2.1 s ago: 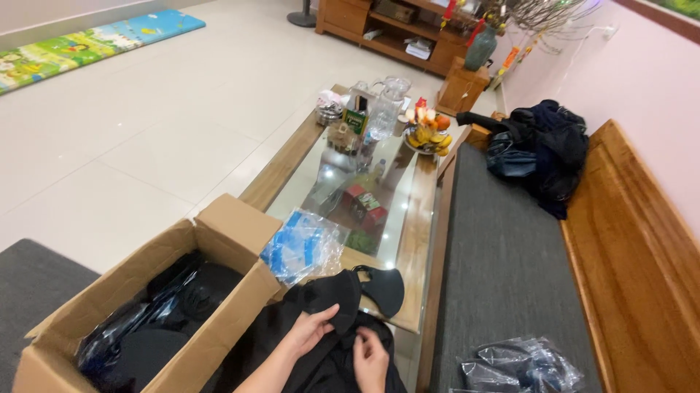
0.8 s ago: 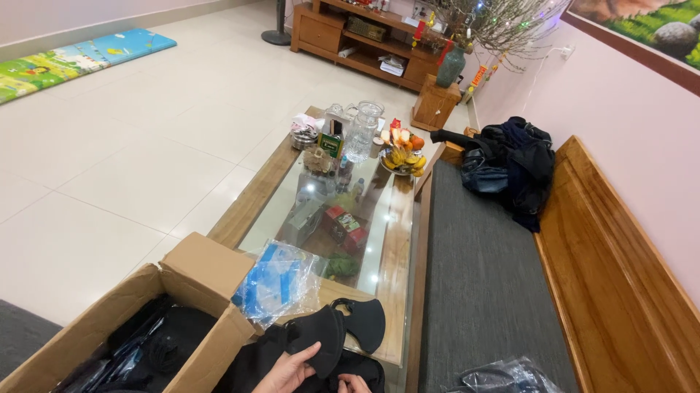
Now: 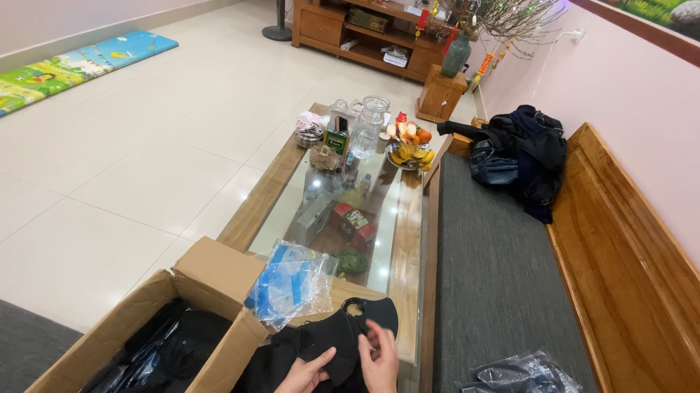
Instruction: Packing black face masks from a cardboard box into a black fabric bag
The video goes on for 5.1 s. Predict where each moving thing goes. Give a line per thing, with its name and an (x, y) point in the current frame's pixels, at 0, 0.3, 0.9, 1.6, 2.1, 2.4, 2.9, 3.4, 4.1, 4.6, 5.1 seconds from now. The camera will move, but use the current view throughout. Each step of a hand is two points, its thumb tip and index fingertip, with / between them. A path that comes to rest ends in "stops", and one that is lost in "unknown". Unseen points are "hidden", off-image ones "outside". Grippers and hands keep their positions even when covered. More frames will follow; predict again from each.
stack of black face masks: (330, 341) (328, 339) (323, 339) (323, 332) (317, 344) (319, 332) (321, 331) (324, 329) (319, 332) stops
black face mask: hidden hidden hidden (333, 327) (352, 322) (377, 313) (378, 313) (377, 313) (383, 309) stops
right hand: (363, 336)/(366, 322) (343, 332)/(354, 308) (341, 327)/(345, 312) (339, 350)/(342, 342) (366, 328)/(367, 324) (387, 328)/(391, 328) (389, 330)/(398, 325) (388, 329)/(394, 321) (342, 317)/(345, 303) (340, 338)/(339, 330) (348, 337)/(345, 331)

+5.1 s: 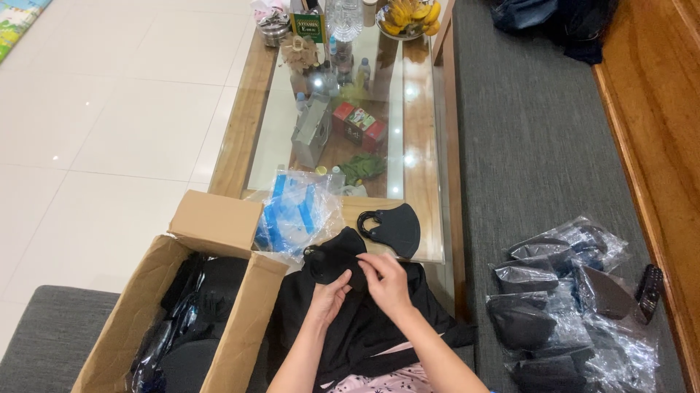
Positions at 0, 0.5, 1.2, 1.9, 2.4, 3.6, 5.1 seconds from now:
black face mask: (340, 252) (394, 224) (394, 225) (393, 224) (395, 226) (395, 226) hidden
black face mask: hidden hidden hidden hidden hidden (341, 252) (393, 227)
right hand: (362, 263)/(357, 257) (404, 241)/(408, 241) (406, 242)/(417, 226) (403, 242)/(415, 228) (359, 244)/(359, 228) (369, 256)/(363, 253) (405, 244)/(412, 232)

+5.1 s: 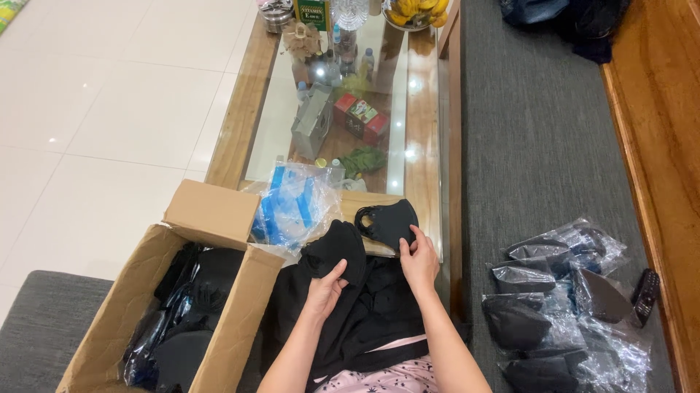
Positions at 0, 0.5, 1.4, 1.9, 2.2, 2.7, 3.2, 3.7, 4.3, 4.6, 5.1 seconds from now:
black face mask: hidden hidden hidden (339, 248) (338, 251) (392, 223) stops
right hand: (403, 241)/(410, 229) (391, 233)/(391, 221) (352, 254)/(350, 244) (356, 264)/(356, 257) (362, 256)/(356, 252) (408, 239)/(410, 236) (408, 240)/(420, 233) (406, 241)/(414, 231) (351, 235)/(352, 222) (350, 245)/(348, 235) (360, 258)/(358, 252)

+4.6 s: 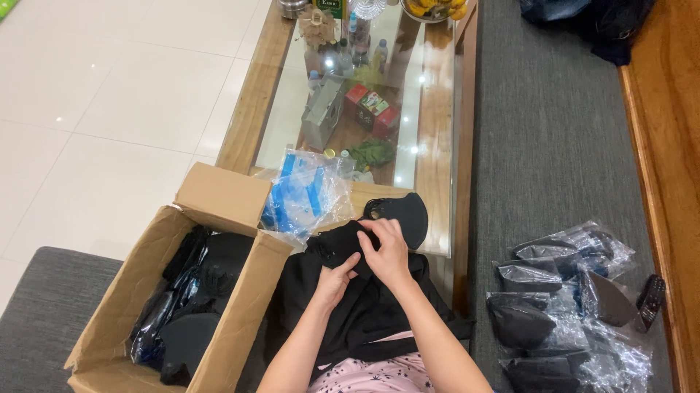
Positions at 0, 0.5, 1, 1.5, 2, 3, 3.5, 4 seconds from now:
black face mask: hidden (349, 236) (398, 214) (402, 217) (401, 215) (405, 216) (405, 216) hidden
black face mask: hidden hidden hidden hidden hidden hidden (351, 236) (398, 210)
right hand: (360, 234)/(359, 224) (369, 248)/(368, 241) (410, 232)/(410, 228) (421, 232)/(428, 225) (409, 234)/(418, 221) (360, 234)/(359, 228) (370, 250)/(371, 245) (410, 228)/(411, 226)

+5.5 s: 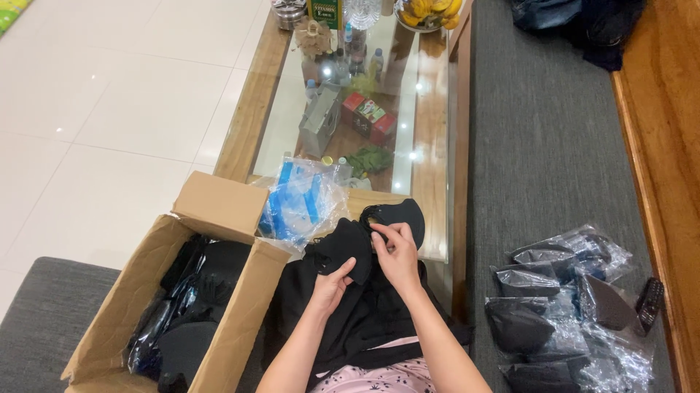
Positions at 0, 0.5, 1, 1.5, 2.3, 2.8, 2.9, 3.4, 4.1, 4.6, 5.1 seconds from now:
black face mask: hidden hidden (347, 242) (391, 217) (396, 223) (403, 220) (403, 220) (403, 220) (403, 220) hidden hidden
black face mask: hidden hidden hidden hidden hidden hidden hidden (344, 249) (364, 234) (399, 222) (400, 221)
right hand: (374, 236)/(372, 226) (354, 241)/(354, 234) (363, 257)/(362, 251) (402, 234)/(400, 232) (413, 238)/(423, 227) (382, 237)/(384, 224) (369, 238)/(371, 223) (359, 248)/(358, 237) (385, 239)/(386, 237) (420, 231)/(420, 228) (409, 236)/(417, 220)

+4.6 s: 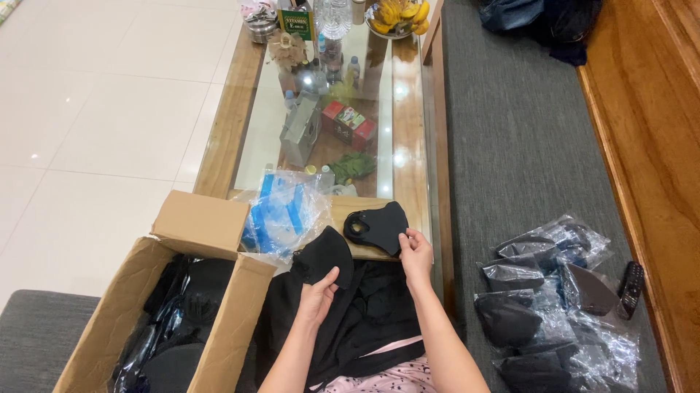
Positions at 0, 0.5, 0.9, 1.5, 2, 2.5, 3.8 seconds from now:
black face mask: hidden hidden hidden hidden (325, 259) (330, 251) (378, 227)
right hand: (402, 234)/(402, 231) (393, 239)/(400, 224) (393, 239)/(399, 224) (343, 248)/(347, 226) (337, 253)/(338, 247) (350, 258)/(346, 251) (399, 237)/(403, 223)

